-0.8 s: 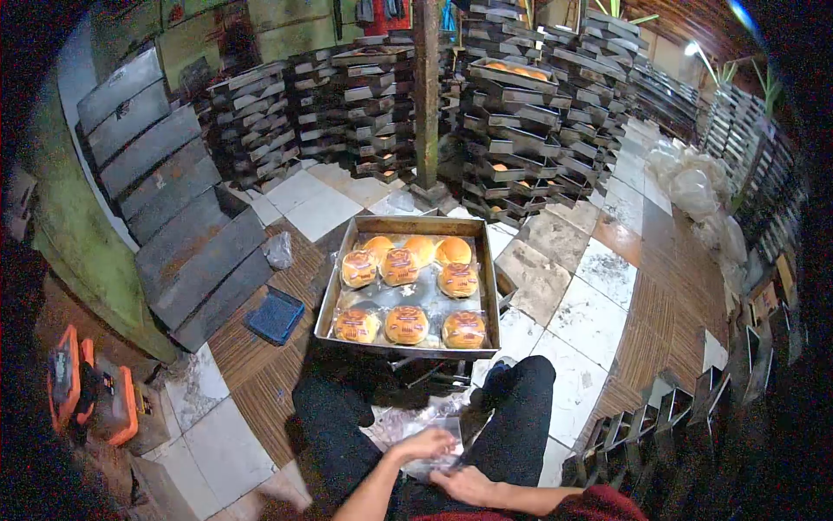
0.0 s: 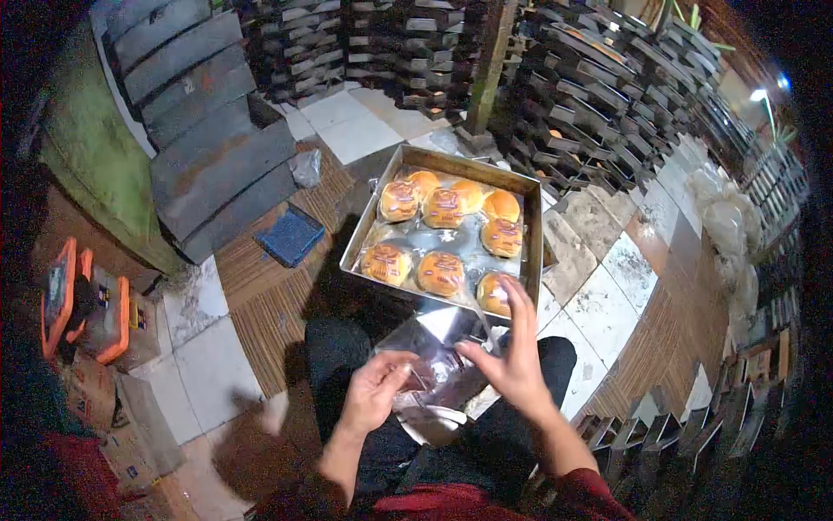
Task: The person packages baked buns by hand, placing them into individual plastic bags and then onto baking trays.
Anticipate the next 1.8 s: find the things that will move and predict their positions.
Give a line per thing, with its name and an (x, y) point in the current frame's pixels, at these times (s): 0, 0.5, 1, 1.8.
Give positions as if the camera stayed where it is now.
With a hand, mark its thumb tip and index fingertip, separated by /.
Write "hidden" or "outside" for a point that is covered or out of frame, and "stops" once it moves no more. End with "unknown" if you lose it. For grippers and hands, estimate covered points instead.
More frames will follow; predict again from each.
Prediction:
clear plastic bag: (436, 358) (410, 315) (354, 278) (350, 270)
bun in printed wrapper: (442, 208) (442, 208) (426, 204) (408, 213)
left hand: (402, 366)/(408, 355) (383, 318)/(386, 323) (331, 298)/(334, 302) (319, 295)/(327, 296)
right hand: (471, 341)/(497, 304) (456, 273)/(460, 279) (409, 188)/(419, 189) (411, 173)/(423, 166)

